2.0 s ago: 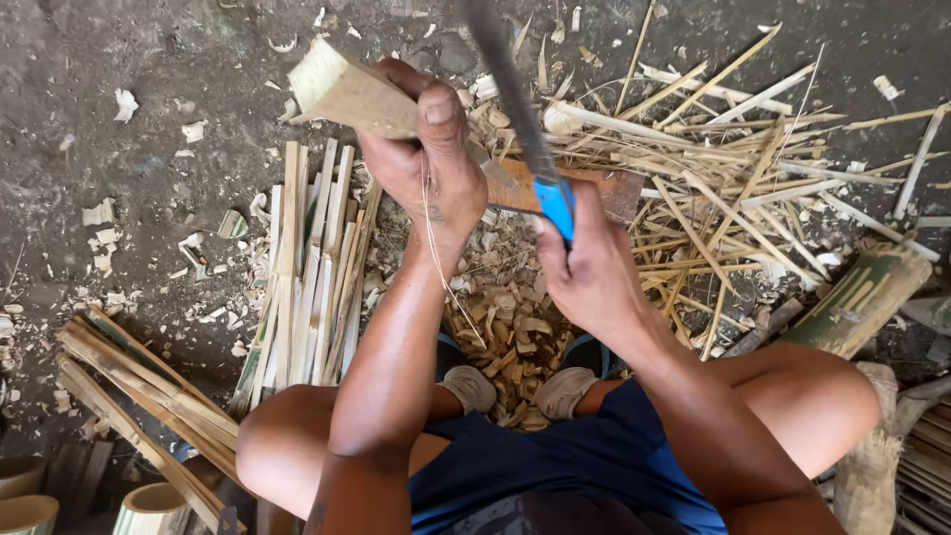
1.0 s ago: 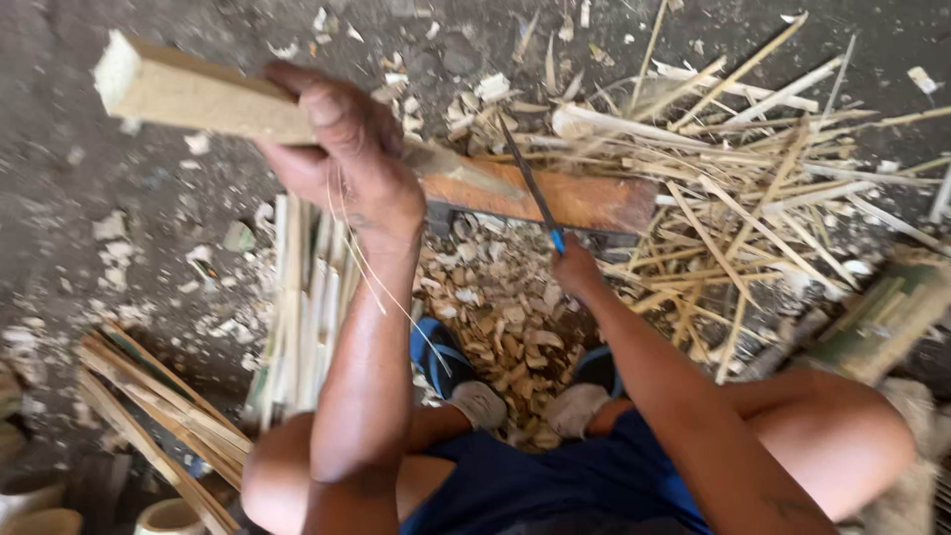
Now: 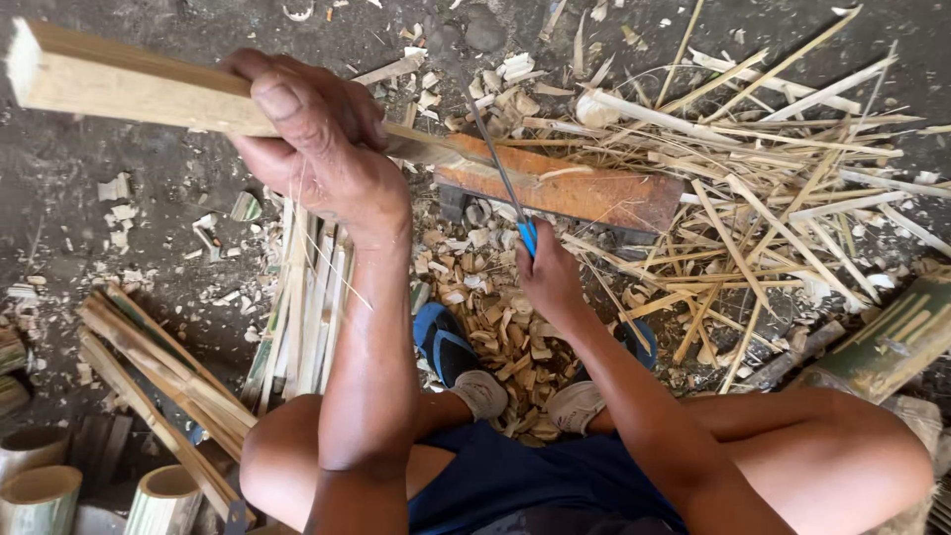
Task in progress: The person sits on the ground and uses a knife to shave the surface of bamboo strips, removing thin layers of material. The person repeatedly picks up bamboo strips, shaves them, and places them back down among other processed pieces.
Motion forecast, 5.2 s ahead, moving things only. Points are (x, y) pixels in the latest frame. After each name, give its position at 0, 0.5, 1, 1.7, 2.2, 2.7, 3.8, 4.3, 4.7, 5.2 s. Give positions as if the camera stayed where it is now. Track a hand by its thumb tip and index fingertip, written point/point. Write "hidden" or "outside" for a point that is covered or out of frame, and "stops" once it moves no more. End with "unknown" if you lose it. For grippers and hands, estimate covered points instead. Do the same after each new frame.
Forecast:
knife with blue handle: (502, 175) (557, 217) (654, 171) (639, 193) (554, 187) (524, 159) (509, 152) (545, 180) (588, 121) (580, 111)
long pale bamboo strip: (275, 113) (302, 111) (402, 173) (460, 139) (466, 128) (404, 145) (372, 94) (424, 83) (467, 71) (475, 56)
left hand: (286, 108)/(300, 75) (285, 91)/(258, 48) (412, 214)/(334, 67) (495, 171)/(401, 30) (480, 176)/(431, 44) (431, 183)/(474, 135) (431, 128)/(456, 117) (432, 104)/(458, 93) (472, 69)/(478, 42) (488, 43)/(486, 28)
right hand: (531, 236)/(541, 219) (565, 281)/(581, 270) (619, 321)/(644, 291) (613, 292)/(623, 262) (598, 275)/(597, 252) (564, 272)/(570, 246) (553, 258)/(556, 248) (565, 249)/(577, 243) (579, 209)/(582, 203) (571, 202)/(580, 191)

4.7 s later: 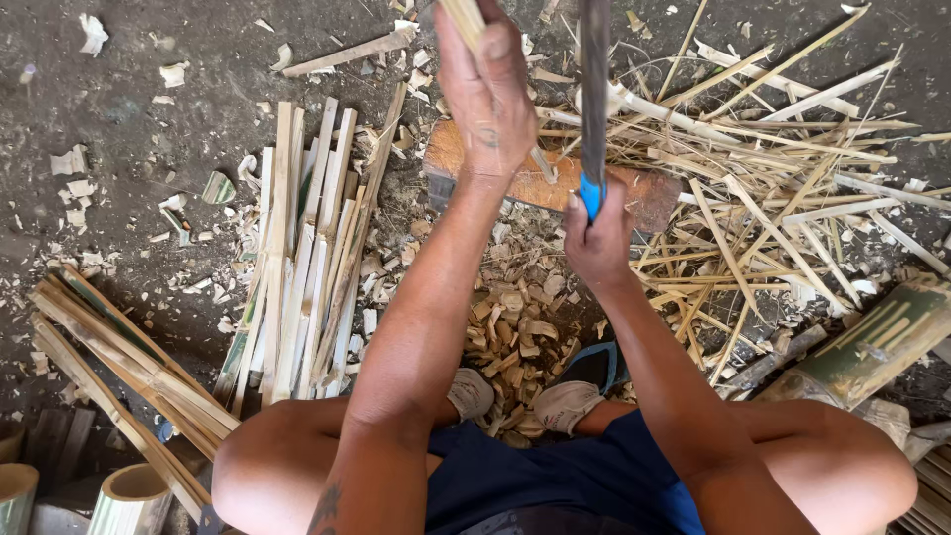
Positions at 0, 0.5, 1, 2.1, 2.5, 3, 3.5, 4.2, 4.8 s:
knife with blue handle: (593, 104) (583, 92) (571, 186) (587, 218) (506, 179) (515, 174) (510, 165) (528, 151) (539, 142)
long pale bamboo strip: (478, 42) (488, 25) (463, 71) (474, 125) (335, 169) (348, 169) (305, 164) (293, 139) (411, 145)
left hand: (487, 39)/(490, 9) (506, 9)/outside (498, 80)/(475, 48) (479, 69)/(469, 16) (334, 193)/(393, 162) (338, 188)/(392, 166) (320, 182)/(377, 152) (314, 156)/(367, 127) (445, 178)/(474, 131)
right hand: (579, 196)/(582, 190) (570, 188)/(579, 178) (569, 244)/(585, 247) (583, 291)/(593, 283) (533, 247)/(539, 225) (528, 257)/(535, 239) (532, 247)/(544, 226) (543, 240)/(555, 225) (559, 258)/(569, 240)

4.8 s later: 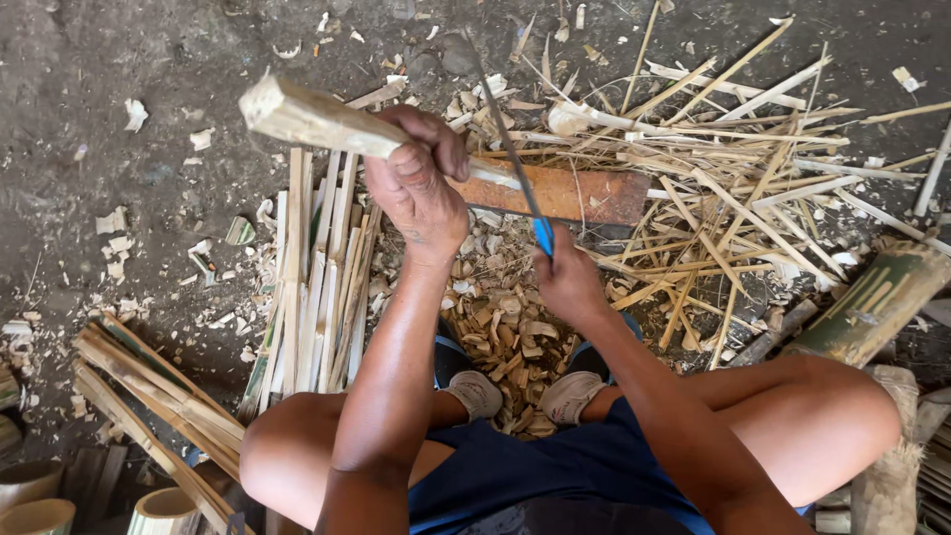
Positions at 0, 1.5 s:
knife with blue handle: (511, 155) (497, 183)
long pale bamboo strip: (379, 140) (312, 155)
left hand: (401, 158)/(427, 130) (328, 178)/(363, 158)
right hand: (539, 253)/(547, 237) (517, 234)/(527, 216)

